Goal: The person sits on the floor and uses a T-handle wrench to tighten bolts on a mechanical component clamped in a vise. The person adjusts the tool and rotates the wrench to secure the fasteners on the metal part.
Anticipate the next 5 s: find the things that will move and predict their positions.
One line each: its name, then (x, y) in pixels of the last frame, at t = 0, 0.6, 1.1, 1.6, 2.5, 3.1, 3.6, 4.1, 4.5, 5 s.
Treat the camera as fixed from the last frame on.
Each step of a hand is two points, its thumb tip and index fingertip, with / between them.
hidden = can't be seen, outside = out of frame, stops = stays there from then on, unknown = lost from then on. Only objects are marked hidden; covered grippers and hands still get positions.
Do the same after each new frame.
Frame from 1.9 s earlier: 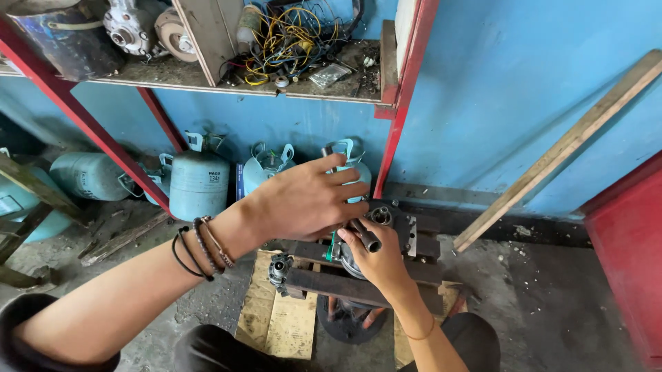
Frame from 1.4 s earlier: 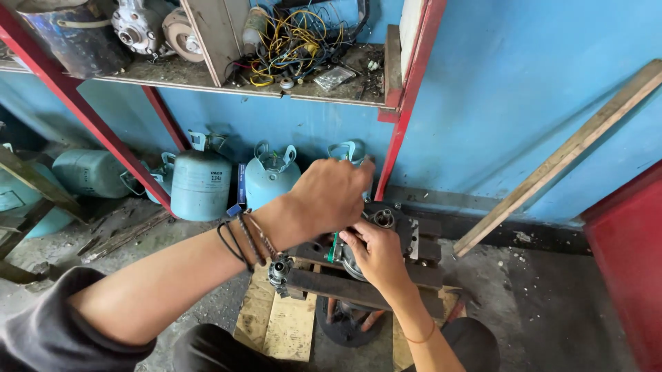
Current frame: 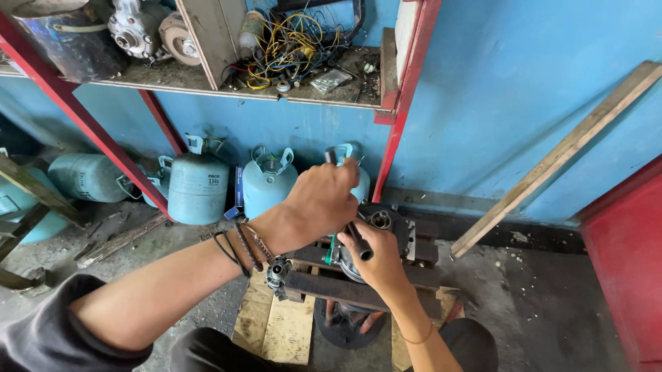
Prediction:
left hand: (345, 198)/(346, 182) (343, 211)/(346, 208) (339, 205)/(366, 188) (342, 211)/(366, 194) (350, 209)/(352, 206) (359, 202)/(349, 220) (358, 211)/(377, 189) (359, 189)/(341, 195) (351, 181)/(336, 185) (367, 208)/(359, 191)
right hand: (340, 232)/(341, 235) (341, 234)/(341, 234) (345, 229)/(342, 221) (345, 225)/(346, 214) (339, 233)/(351, 226) (338, 234)/(355, 230) (339, 233)/(352, 225) (338, 234)/(347, 230) (336, 235)/(343, 228) (342, 234)/(350, 234)

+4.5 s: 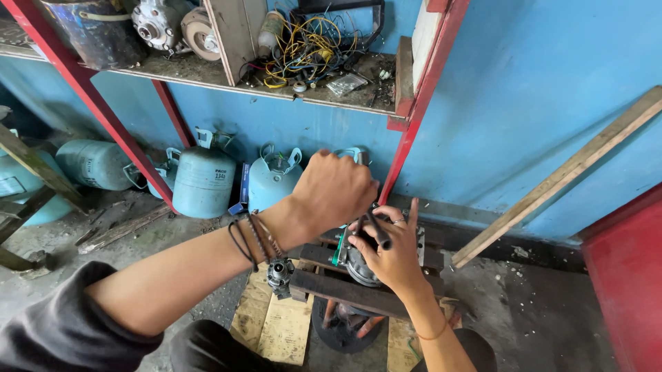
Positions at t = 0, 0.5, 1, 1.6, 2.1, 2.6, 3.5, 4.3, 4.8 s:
left hand: (365, 186)/(349, 189) (378, 214)/(373, 197) (363, 199)/(357, 197) (367, 219)/(364, 211) (372, 205)/(355, 203) (367, 199)/(344, 198) (376, 213)/(359, 215) (382, 206)/(375, 201) (377, 184)/(356, 115)

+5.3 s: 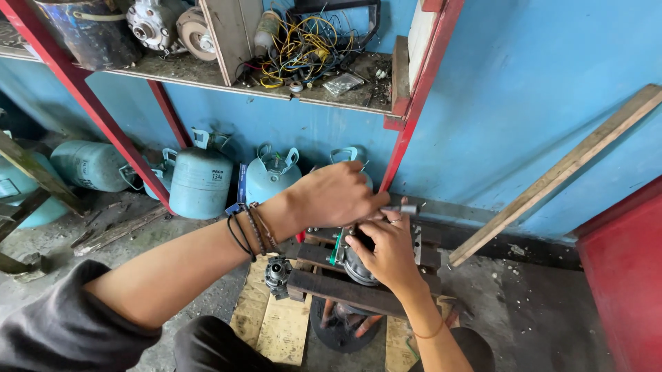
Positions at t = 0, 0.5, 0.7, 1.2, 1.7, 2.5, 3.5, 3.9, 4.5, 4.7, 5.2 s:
three-way metal socket wrench: (364, 210) (367, 209) (366, 210) (369, 212) (366, 200) (380, 220) (355, 199) (365, 202) (361, 213) (366, 209) (359, 208)
left hand: (377, 210)/(365, 199) (377, 201)/(366, 214) (380, 194)/(360, 188) (375, 229)/(377, 220) (361, 203)/(356, 176) (373, 237)/(395, 213) (359, 200)/(346, 182) (363, 208)/(359, 152) (361, 209)/(353, 202) (366, 214)/(363, 187) (369, 198)/(364, 221)

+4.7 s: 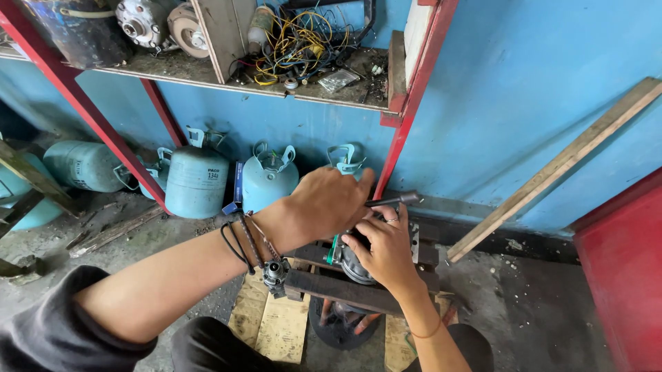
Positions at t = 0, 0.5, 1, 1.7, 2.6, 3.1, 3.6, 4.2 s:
three-way metal socket wrench: (362, 206) (354, 204) (365, 213) (358, 192) (366, 213) (359, 194) (335, 190) (298, 189)
left hand: (362, 210)/(358, 183) (365, 194)/(360, 218) (357, 221)/(382, 205) (353, 197)/(358, 188) (353, 198)/(337, 209) (337, 193)/(333, 199) (328, 191)/(308, 189) (294, 189)/(298, 221)
right hand: (340, 236)/(352, 231) (344, 239)/(355, 228) (342, 238)/(354, 229) (340, 239)/(351, 230) (344, 239)/(351, 228) (343, 238)/(351, 223) (348, 228)/(350, 222) (358, 222)/(356, 213)

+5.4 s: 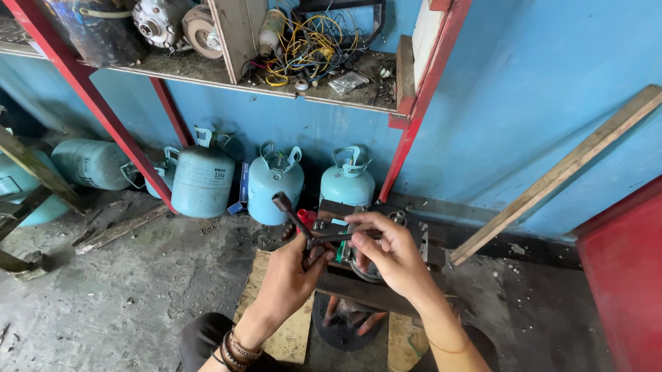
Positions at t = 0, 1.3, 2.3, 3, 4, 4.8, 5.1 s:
three-way metal socket wrench: (312, 238) (385, 206) (383, 206) (384, 181) (384, 174) (369, 174) (395, 180)
left hand: (328, 259)/(326, 244) (315, 217)/(317, 209) (312, 223)/(319, 212) (356, 182)/(363, 164) (379, 173)/(372, 176) (365, 159)/(352, 174) (332, 132)/(354, 138)
right hand: (352, 240)/(345, 222) (417, 228)/(412, 220) (415, 228)/(411, 220) (416, 183)/(410, 180) (373, 206)/(374, 196) (379, 201)/(377, 179) (423, 188)/(412, 177)

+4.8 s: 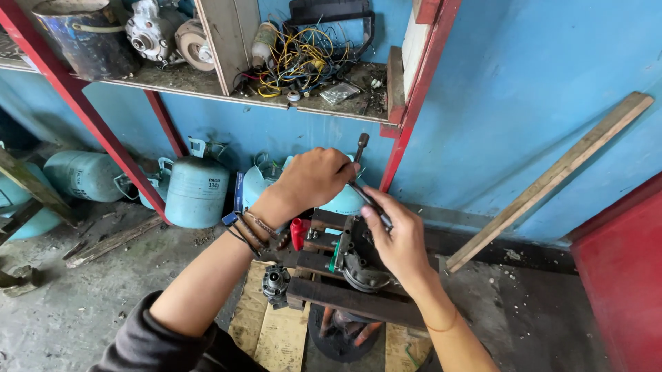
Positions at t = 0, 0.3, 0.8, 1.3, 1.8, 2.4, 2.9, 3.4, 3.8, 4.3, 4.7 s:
three-way metal socket wrench: (354, 182) (381, 187) (374, 190) (376, 189) (371, 190) (374, 192) (363, 180) (361, 190) (364, 197) (363, 196) (372, 193)
left hand: (351, 167)/(338, 182) (317, 142)/(339, 147) (333, 173)/(331, 120) (384, 194)/(374, 185) (374, 192)/(363, 189) (374, 192)/(363, 189) (370, 179)/(365, 174) (371, 190)/(362, 185) (379, 197)/(365, 193) (377, 206)/(365, 199) (384, 208)/(372, 198)
right hand: (363, 207)/(361, 186) (408, 194)/(397, 184) (406, 190)/(396, 186) (394, 184)/(383, 186) (401, 197)/(390, 194) (378, 220)/(375, 200) (398, 218)/(392, 205) (362, 222)/(362, 202) (353, 226)/(354, 209) (362, 239)/(365, 215) (358, 242)/(360, 223)

